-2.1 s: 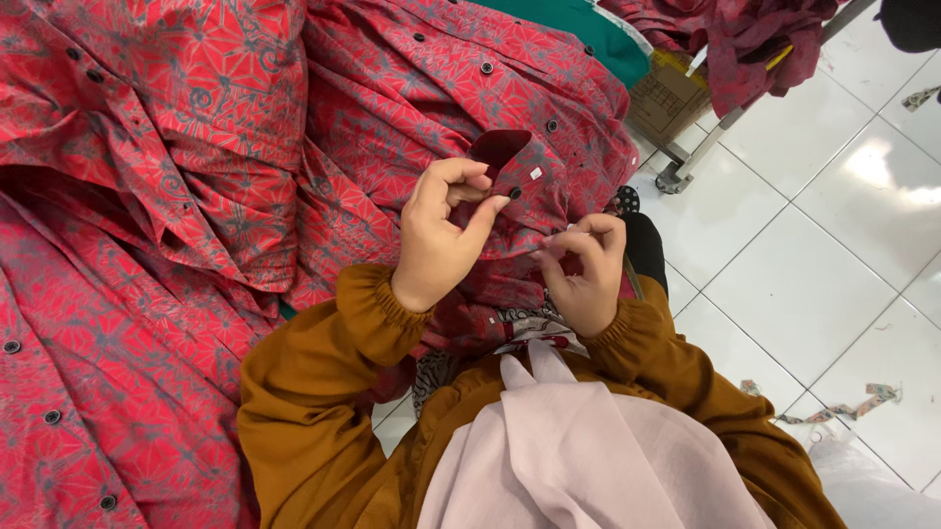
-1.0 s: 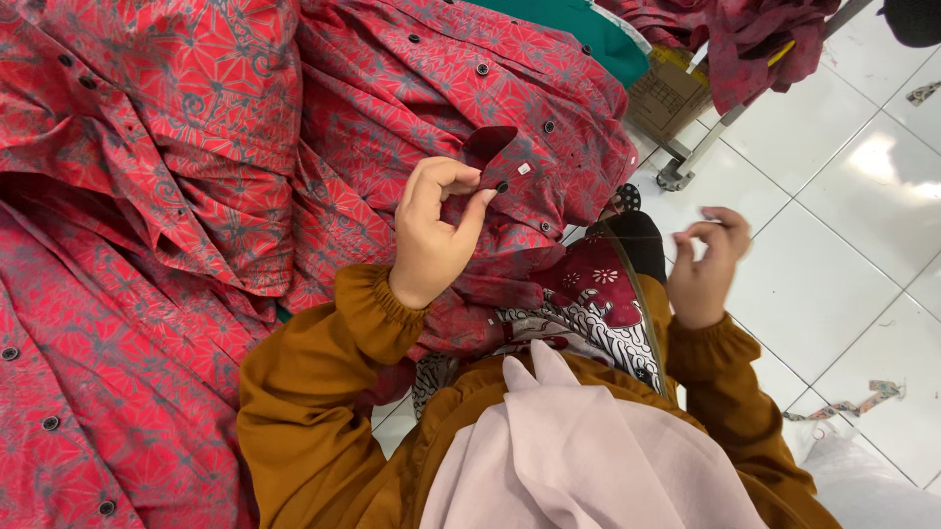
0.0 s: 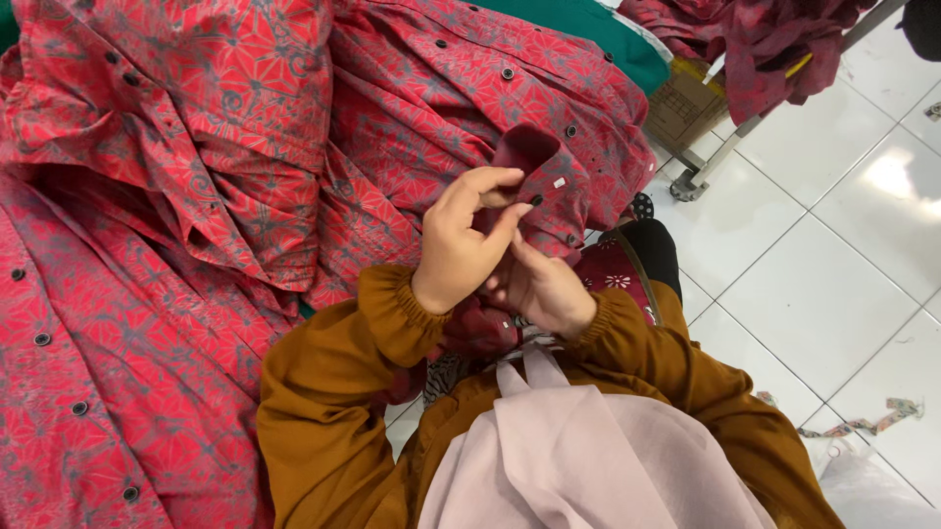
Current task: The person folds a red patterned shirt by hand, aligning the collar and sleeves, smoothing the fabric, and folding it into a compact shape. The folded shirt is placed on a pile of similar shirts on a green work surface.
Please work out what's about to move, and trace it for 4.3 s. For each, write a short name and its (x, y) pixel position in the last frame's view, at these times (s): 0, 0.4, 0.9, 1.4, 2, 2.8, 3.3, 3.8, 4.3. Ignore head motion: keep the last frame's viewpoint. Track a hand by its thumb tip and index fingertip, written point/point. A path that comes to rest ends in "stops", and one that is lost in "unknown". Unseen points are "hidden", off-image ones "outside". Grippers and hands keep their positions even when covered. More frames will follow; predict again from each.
red patterned button-up shirt: (470, 150) (466, 156) (454, 163) (457, 163) (461, 160) (471, 157) (465, 157) (460, 156) (468, 160)
left hand: (522, 205)/(512, 175) (537, 268)/(557, 262) (592, 270)/(601, 254) (594, 271)/(599, 268) (615, 261)/(654, 234) (620, 251)/(657, 194) (614, 268)/(655, 211) (577, 274)/(627, 215) (540, 274)/(586, 214)
right hand: (516, 240)/(481, 256) (580, 307)/(566, 290) (609, 276)/(603, 249) (610, 283)/(619, 281) (637, 279)/(638, 275) (642, 256)/(643, 252) (644, 259)/(646, 266) (620, 267)/(616, 260) (624, 254)/(650, 224)

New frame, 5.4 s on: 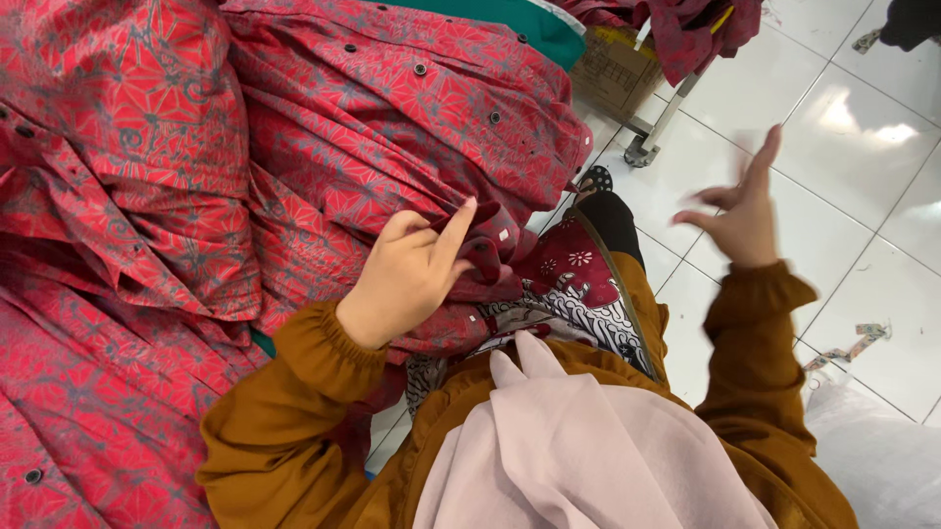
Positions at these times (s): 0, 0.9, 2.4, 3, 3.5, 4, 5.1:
red patterned button-up shirt: (409, 159) (399, 168) (372, 203) (394, 160) (386, 148) (379, 162) (352, 182)
left hand: (468, 265)/(468, 204) (467, 260)/(462, 255) (429, 329)/(431, 315) (486, 299)/(479, 282) (480, 312)/(467, 286) (434, 222)/(433, 210) (388, 301)/(380, 313)
right hand: (669, 218)/(781, 124) (481, 254)/(488, 241) (556, 258)/(559, 226) (524, 262)/(531, 205) (502, 237)/(497, 195) (465, 235)/(465, 224) (491, 283)/(497, 212)

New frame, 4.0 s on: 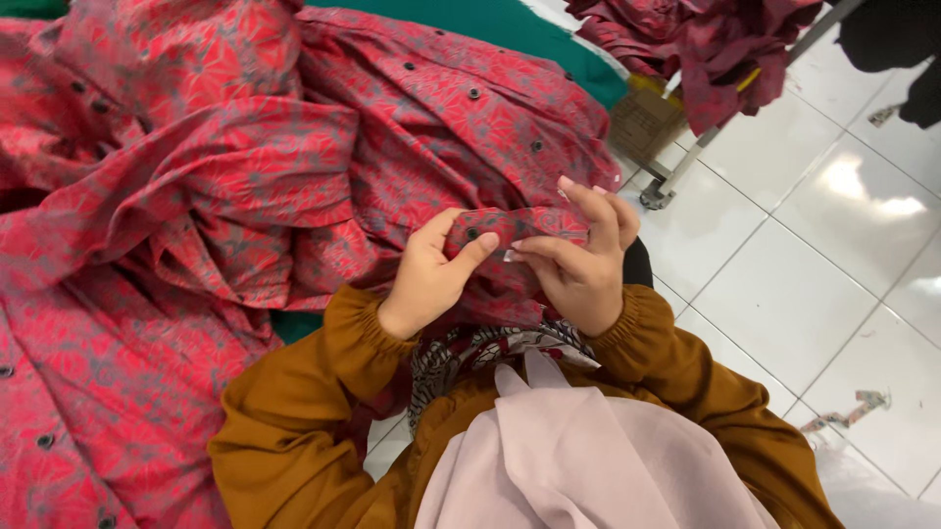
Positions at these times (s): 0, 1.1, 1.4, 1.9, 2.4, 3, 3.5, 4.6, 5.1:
red patterned button-up shirt: (448, 176) (429, 191) (425, 205) (432, 206) (434, 207) (426, 207) (434, 208) (428, 211) (429, 215)
left hand: (492, 239)/(491, 227) (450, 308)/(441, 318) (424, 321)/(443, 302) (480, 307)/(480, 299) (473, 310)/(479, 304) (457, 314)/(461, 310) (440, 366)/(379, 361) (485, 341)/(474, 352) (515, 335)/(497, 298)
right hand: (518, 254)/(522, 244) (541, 303)/(558, 236) (534, 280)/(535, 226) (533, 287)/(529, 268) (511, 307)/(509, 298) (602, 279)/(615, 248) (541, 297)/(516, 278) (519, 328)/(526, 320) (526, 311)/(527, 311)

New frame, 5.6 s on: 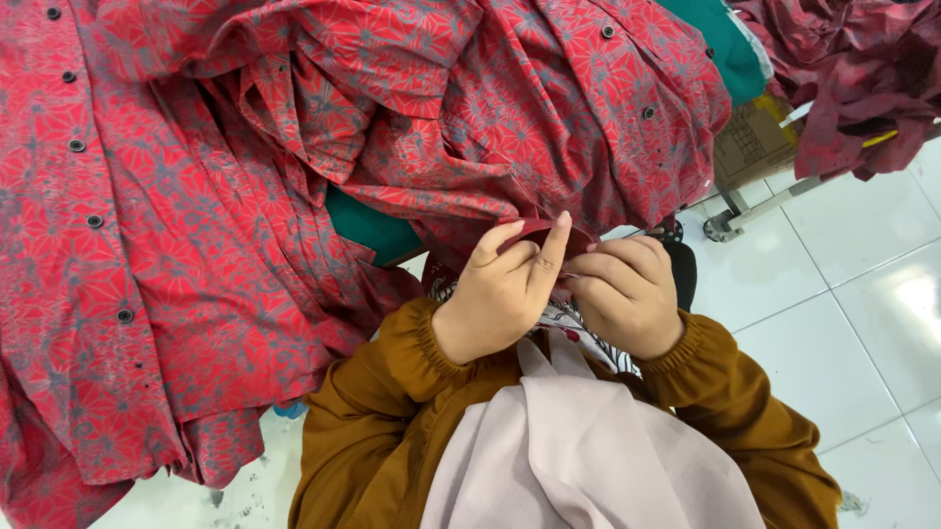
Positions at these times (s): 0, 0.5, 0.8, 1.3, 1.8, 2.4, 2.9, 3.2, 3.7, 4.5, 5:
red patterned button-up shirt: (529, 140) (529, 143) (529, 144) (529, 138) (545, 138) (531, 133) (559, 119) (587, 118) (594, 115) stops
left hand: (552, 274)/(563, 215) (553, 282)/(575, 238) (548, 275)/(573, 239) (526, 307)/(546, 252) (274, 60)/(191, 19) (538, 255)/(555, 228) (613, 281)/(678, 253) (610, 249)/(616, 239) (637, 201)/(622, 198) (618, 144)/(590, 143) (620, 154)/(594, 151)
right hand: (580, 277)/(572, 279) (573, 295)/(591, 286) (571, 283)/(579, 277) (569, 315)/(570, 288) (711, 198)/(746, 174) (697, 211)/(682, 221) (661, 249)/(666, 240) (659, 269)/(651, 266) (641, 216)/(654, 226) (713, 241)/(728, 244) (691, 198)/(700, 203)

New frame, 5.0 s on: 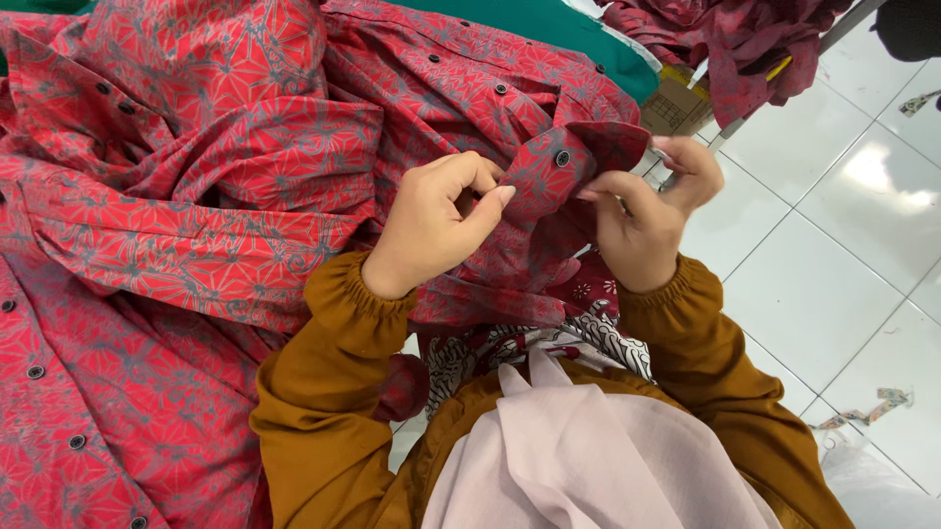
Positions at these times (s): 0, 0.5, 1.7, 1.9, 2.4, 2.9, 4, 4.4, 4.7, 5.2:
red patterned button-up shirt: (478, 165) (479, 165) (479, 166) (483, 165) (468, 170) (460, 171) (449, 181) (443, 184) (444, 182) (452, 182)
left hand: (504, 193)/(482, 199) (537, 243)/(541, 235) (532, 196)/(522, 183) (528, 193)/(523, 192) (461, 320)/(444, 319) (633, 344)/(629, 339) (562, 283)/(555, 288) (584, 292)/(593, 281) (594, 297)/(606, 271) (596, 275)/(616, 244)
right hand: (595, 189)/(603, 194) (606, 200)/(612, 183) (593, 207)/(600, 200) (593, 207)/(602, 199) (597, 206)/(616, 177) (590, 206)/(605, 152) (616, 282)/(626, 272) (603, 296)/(599, 275) (599, 299)/(596, 275) (634, 286)/(638, 289)

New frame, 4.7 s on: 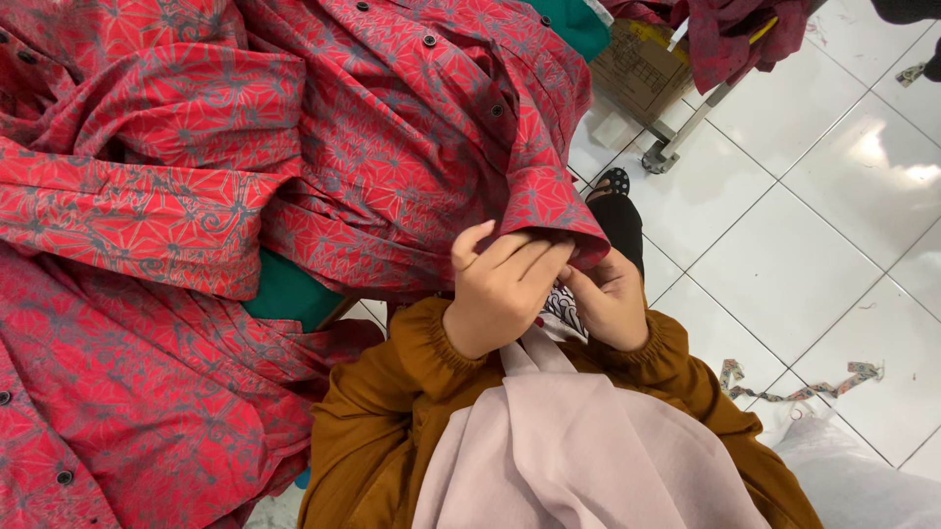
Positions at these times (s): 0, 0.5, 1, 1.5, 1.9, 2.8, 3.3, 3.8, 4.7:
red patterned button-up shirt: (412, 140) (417, 137) (422, 140) (420, 143) (422, 136) (408, 147) (414, 148) (410, 152) (417, 166)
left hand: (557, 265)/(570, 238) (561, 244)/(582, 211) (561, 245)/(576, 204) (546, 232)/(547, 223) (522, 239)/(530, 222) (490, 251)/(498, 246) (498, 252)/(508, 248) (144, 137)/(150, 110) (376, 240)/(382, 220)
right hand: (567, 272)/(565, 248) (599, 257)/(602, 259) (597, 228)/(597, 240) (566, 232)/(579, 217) (588, 226)/(586, 212) (512, 254)/(509, 247) (523, 253)/(510, 255) (638, 247)/(660, 252) (519, 256)/(554, 225)

